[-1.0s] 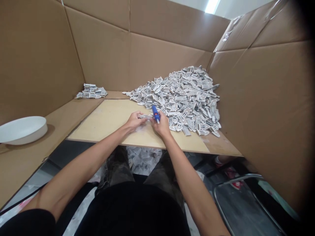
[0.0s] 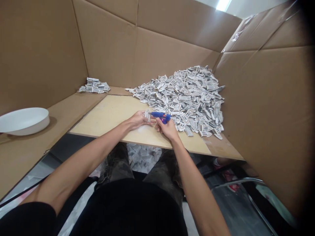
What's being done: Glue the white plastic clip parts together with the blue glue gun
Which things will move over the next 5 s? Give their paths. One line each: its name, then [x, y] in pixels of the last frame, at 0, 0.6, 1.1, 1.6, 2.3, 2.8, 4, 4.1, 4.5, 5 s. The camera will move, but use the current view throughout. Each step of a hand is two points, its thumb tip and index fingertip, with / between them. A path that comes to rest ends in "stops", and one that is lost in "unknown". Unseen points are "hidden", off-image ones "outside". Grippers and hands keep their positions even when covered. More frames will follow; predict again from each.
blue glue gun: [161, 117] [159, 117] [158, 118] [153, 120] [167, 118] [164, 119] [158, 123] [158, 123] [167, 118] [164, 120]
white plastic clip parts: [147, 117] [146, 116] [147, 116] [146, 114] [151, 119] [151, 121] [151, 121] [150, 121] [141, 108] hidden
left hand: [150, 122]/[153, 114] [149, 122]/[151, 113] [149, 121]/[150, 113] [153, 120]/[149, 113] [154, 117]/[151, 118] [153, 119]/[152, 120] [153, 118]/[150, 120] [153, 118]/[150, 120] [140, 107]/[140, 108] unknown
right hand: [156, 117]/[154, 119] [153, 118]/[153, 120] [152, 119]/[153, 120] [157, 123]/[155, 122] [160, 119]/[163, 126] [159, 120]/[162, 128] [154, 126]/[158, 127] [155, 126]/[158, 127] [162, 119]/[165, 122] [160, 120]/[162, 123]

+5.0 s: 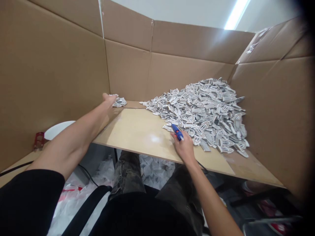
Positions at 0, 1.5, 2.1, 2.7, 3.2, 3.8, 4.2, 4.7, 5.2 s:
blue glue gun: [177, 132] hidden [179, 129] [173, 129] [173, 130] [171, 130] [169, 132] [181, 132] [176, 137]

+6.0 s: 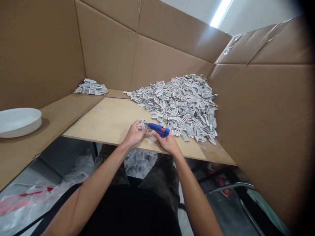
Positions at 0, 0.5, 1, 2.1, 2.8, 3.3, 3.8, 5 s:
blue glue gun: [159, 130] [158, 130] [155, 130] [163, 131] [156, 135] [167, 128] [161, 129] [164, 124]
white plastic clip parts: [144, 125] [144, 125] [146, 126] [148, 131] [147, 131] [145, 117] hidden hidden
left hand: [151, 129]/[146, 123] [151, 129]/[146, 123] [152, 128]/[145, 124] [152, 126]/[148, 129] [151, 125]/[145, 128] [145, 116]/[142, 116] unknown
right hand: [153, 131]/[151, 134] [152, 132]/[151, 132] [158, 134]/[156, 134] [159, 133]/[162, 140] [152, 137]/[156, 139] [162, 130]/[165, 132] [157, 131]/[161, 133] [160, 128]/[161, 127]

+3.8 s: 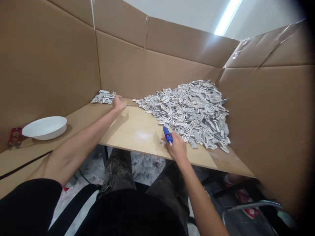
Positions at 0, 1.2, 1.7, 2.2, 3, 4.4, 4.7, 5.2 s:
blue glue gun: [168, 135] [171, 130] [153, 128] [165, 123] [161, 123] [164, 123] [161, 124] [161, 125]
white plastic clip parts: hidden [154, 121] [144, 125] [144, 125] [149, 129] stops
right hand: [164, 136]/[168, 138] [167, 134]/[168, 133] [150, 137]/[152, 134] [158, 129]/[159, 129] [155, 129]/[156, 126] [163, 130]/[162, 127] [150, 130]/[157, 128] [153, 130]/[157, 128]

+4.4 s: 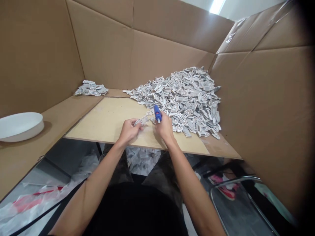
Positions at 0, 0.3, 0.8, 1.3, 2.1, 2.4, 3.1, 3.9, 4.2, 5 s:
blue glue gun: [157, 113] [154, 116] [155, 116] [155, 115] [155, 115] [155, 116] [159, 116] [156, 122] [156, 122] [148, 128]
right hand: [157, 121]/[156, 118] [144, 123]/[150, 119] [146, 122]/[150, 120] [147, 119]/[151, 119] [144, 120]/[150, 120] [144, 121]/[150, 121] [152, 117]/[154, 122] [154, 122]/[154, 134] [153, 122]/[155, 134] [145, 132]/[149, 131]

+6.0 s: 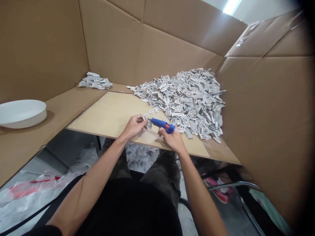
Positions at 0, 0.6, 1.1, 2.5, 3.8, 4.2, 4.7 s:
blue glue gun: [162, 125] [162, 124] [162, 124] [163, 123] [166, 115] [173, 114] [170, 112]
white plastic clip parts: [147, 122] [147, 123] [147, 123] [106, 80] hidden hidden hidden
left hand: [151, 121]/[148, 121] [151, 122]/[149, 123] [151, 122]/[148, 123] [113, 87]/[110, 83] unknown
right hand: [159, 126]/[161, 134] [158, 126]/[161, 134] [156, 126]/[160, 134] [158, 124]/[162, 128] [158, 119]/[161, 120] [163, 116]/[164, 118] [163, 115]/[164, 114]

